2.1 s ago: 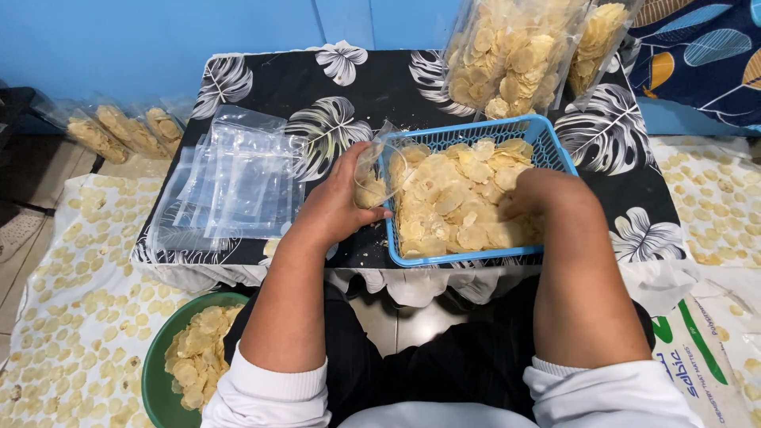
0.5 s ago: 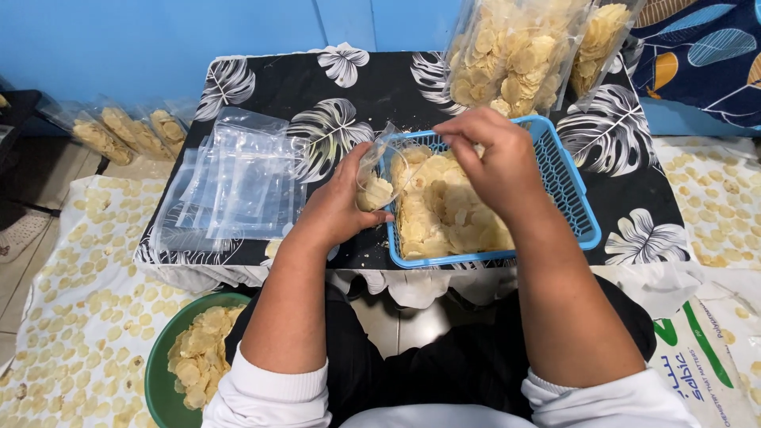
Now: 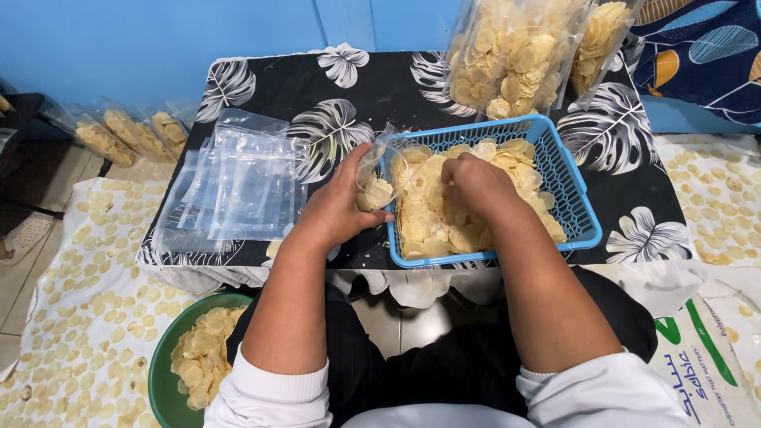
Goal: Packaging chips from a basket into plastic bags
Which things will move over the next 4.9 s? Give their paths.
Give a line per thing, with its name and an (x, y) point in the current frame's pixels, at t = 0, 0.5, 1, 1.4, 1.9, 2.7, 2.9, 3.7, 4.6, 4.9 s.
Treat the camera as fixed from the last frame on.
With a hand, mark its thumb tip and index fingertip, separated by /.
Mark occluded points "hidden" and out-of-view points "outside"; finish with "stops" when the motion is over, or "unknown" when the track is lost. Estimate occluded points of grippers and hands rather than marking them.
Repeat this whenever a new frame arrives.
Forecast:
clear plastic bag partly filled with chips: (382, 176) (381, 176) (382, 177) (381, 176) (381, 176) (384, 177) (381, 177) (381, 178) (362, 164) (365, 164)
left hand: (388, 220)/(368, 145) (386, 222)/(371, 148) (388, 223)/(370, 149) (387, 223)/(369, 146) (389, 219)/(370, 145) (388, 224)/(371, 151) (386, 223)/(370, 150) (385, 224)/(371, 150) (377, 200)/(346, 139) (382, 198)/(346, 135)
right hand: (451, 192)/(446, 186) (468, 140)/(462, 133) (451, 157)/(445, 151) (449, 200)/(438, 197) (437, 188)/(435, 198) (433, 153)/(424, 144) (445, 151)/(432, 139) (471, 125)/(462, 118) (466, 190)/(457, 174) (463, 183)/(459, 182)

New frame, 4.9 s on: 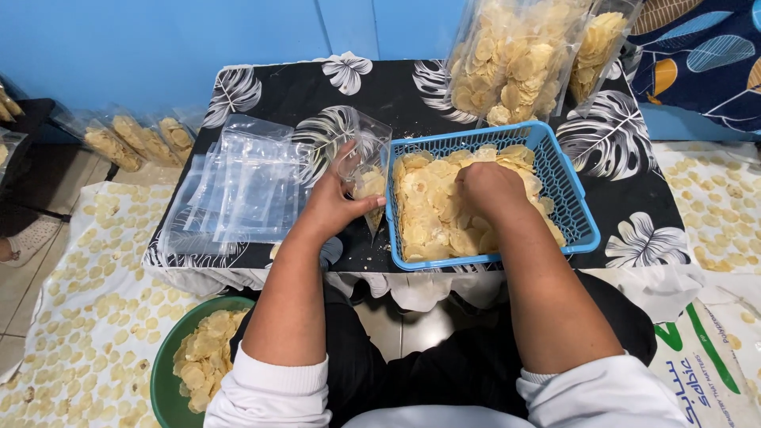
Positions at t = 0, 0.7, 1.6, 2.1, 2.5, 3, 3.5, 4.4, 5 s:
clear plastic bag partly filled with chips: (369, 169) (375, 170) (393, 169) (400, 183) (400, 188) (380, 169) (379, 177) (379, 169) (384, 168)
left hand: (384, 202)/(350, 140) (386, 208)/(365, 169) (400, 209)/(380, 178) (422, 235)/(378, 141) (421, 232)/(393, 148) (394, 195)/(357, 150) (396, 210)/(362, 152) (389, 201)/(354, 152) (394, 200)/(357, 150)
right hand: (464, 188)/(460, 187) (471, 135)/(464, 129) (382, 187)/(406, 167) (413, 201)/(425, 210) (413, 204)/(387, 196) (446, 163)/(435, 155) (483, 202)/(475, 201) (491, 194)/(484, 193) (490, 169)/(487, 167)

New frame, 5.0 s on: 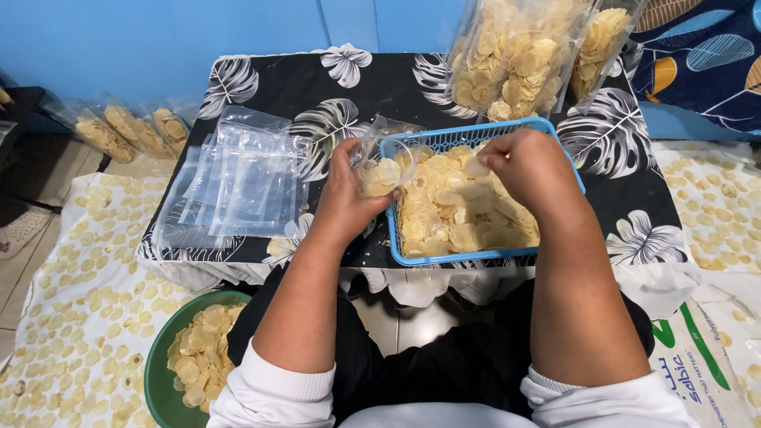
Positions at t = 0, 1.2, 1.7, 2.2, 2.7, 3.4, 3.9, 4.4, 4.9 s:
clear plastic bag partly filled with chips: (383, 163) (360, 154) (368, 158) (387, 168) (387, 170) (388, 170) (388, 171) (374, 160) (383, 161)
left hand: (393, 196)/(356, 144) (381, 177)/(333, 149) (387, 186)/(342, 140) (395, 202)/(365, 145) (396, 203)/(365, 147) (396, 204)/(365, 145) (399, 205)/(367, 145) (389, 187)/(350, 133) (397, 187)/(363, 138)
right hand: (490, 165)/(486, 163) (489, 135)/(485, 127) (456, 197)/(445, 195) (466, 124)/(475, 119) (486, 163)/(485, 166) (473, 154)/(475, 146) (438, 145)/(440, 140) (457, 194)/(453, 171) (472, 134)/(469, 124)

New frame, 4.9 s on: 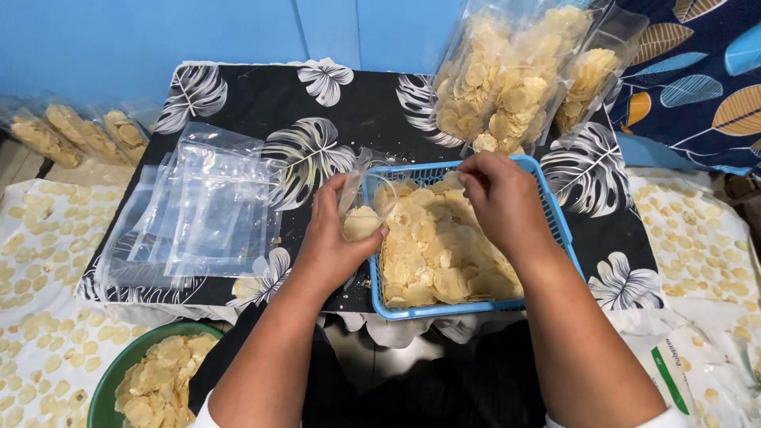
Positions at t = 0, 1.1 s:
right hand: (463, 182)/(461, 172) (458, 234)/(460, 234)

